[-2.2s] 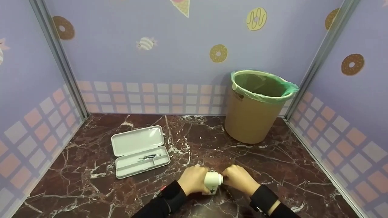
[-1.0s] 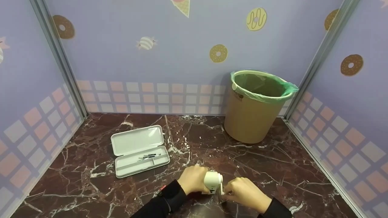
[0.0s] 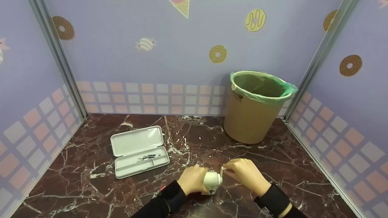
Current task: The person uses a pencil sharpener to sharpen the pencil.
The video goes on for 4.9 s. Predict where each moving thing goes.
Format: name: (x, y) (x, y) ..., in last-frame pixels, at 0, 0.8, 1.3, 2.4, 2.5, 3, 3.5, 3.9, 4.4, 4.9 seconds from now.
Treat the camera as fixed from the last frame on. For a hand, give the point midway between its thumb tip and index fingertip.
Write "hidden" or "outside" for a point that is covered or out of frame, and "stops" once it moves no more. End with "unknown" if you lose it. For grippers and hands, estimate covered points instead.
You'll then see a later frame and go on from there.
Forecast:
right hand: (221, 168) (219, 172) (221, 176) (220, 190) (220, 192) (224, 190) (222, 167) (220, 169) (221, 183) (220, 186)

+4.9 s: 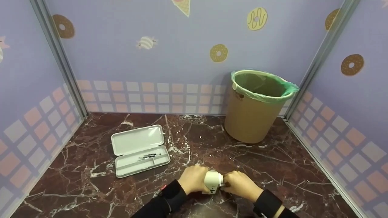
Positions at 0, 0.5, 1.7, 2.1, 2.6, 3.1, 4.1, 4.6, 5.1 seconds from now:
left hand: (205, 183) (205, 183) (206, 176) (196, 176) (193, 176) (193, 176) (191, 176) stops
right hand: (220, 186) (214, 178) (211, 179) stops

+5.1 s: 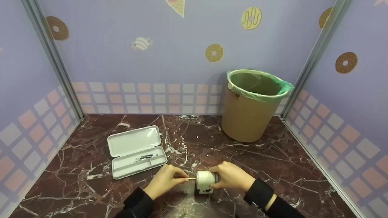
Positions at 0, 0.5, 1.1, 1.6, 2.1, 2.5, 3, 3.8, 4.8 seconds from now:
short wooden pencil: (192, 179) (191, 178) (191, 179) (191, 178) (191, 179) (190, 179) (190, 179) (182, 179) (198, 158)
left hand: (186, 177) (185, 176) (185, 176) (185, 177) (185, 177) (184, 177) (184, 178) (173, 178) (189, 163)

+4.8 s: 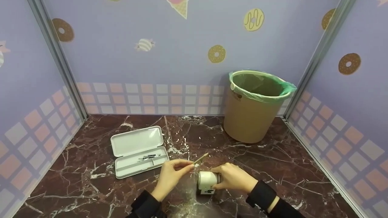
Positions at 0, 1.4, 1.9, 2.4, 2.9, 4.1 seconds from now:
short wooden pencil: (200, 159) (216, 151) (217, 152) (212, 157) (211, 157) (205, 152)
left hand: (192, 163) (208, 156) (210, 158) (204, 164) (154, 160) (122, 163)
right hand: (209, 180) (214, 152) (214, 151) (210, 154) (208, 157) (202, 150)

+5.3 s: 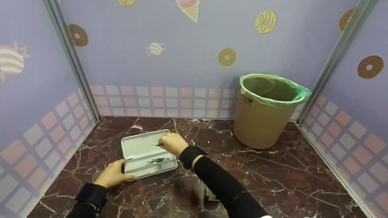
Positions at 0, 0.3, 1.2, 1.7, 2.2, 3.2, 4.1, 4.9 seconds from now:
short wooden pencil: (157, 145) (157, 149) (155, 155) (155, 159) (156, 160) (160, 160) stops
right hand: (160, 143) (160, 147) (162, 153) (162, 153) (162, 154) (174, 143) (211, 178) (212, 185)

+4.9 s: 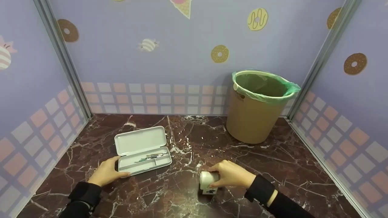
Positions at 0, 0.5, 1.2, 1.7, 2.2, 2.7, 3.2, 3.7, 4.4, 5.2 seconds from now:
white hand-crank pencil sharpener: (209, 183) (210, 181) (209, 169) (210, 168) (212, 168) (212, 167) (210, 170) (215, 181) (215, 182) (211, 182)
left hand: (124, 162) (130, 157) (184, 167) (198, 168) (202, 167) (202, 167) (200, 170) (204, 177) (200, 174) (207, 183)
right hand: (206, 179) (207, 178) (209, 162) (212, 161) (214, 161) (215, 161) (222, 160) (217, 171) (218, 174) (214, 180)

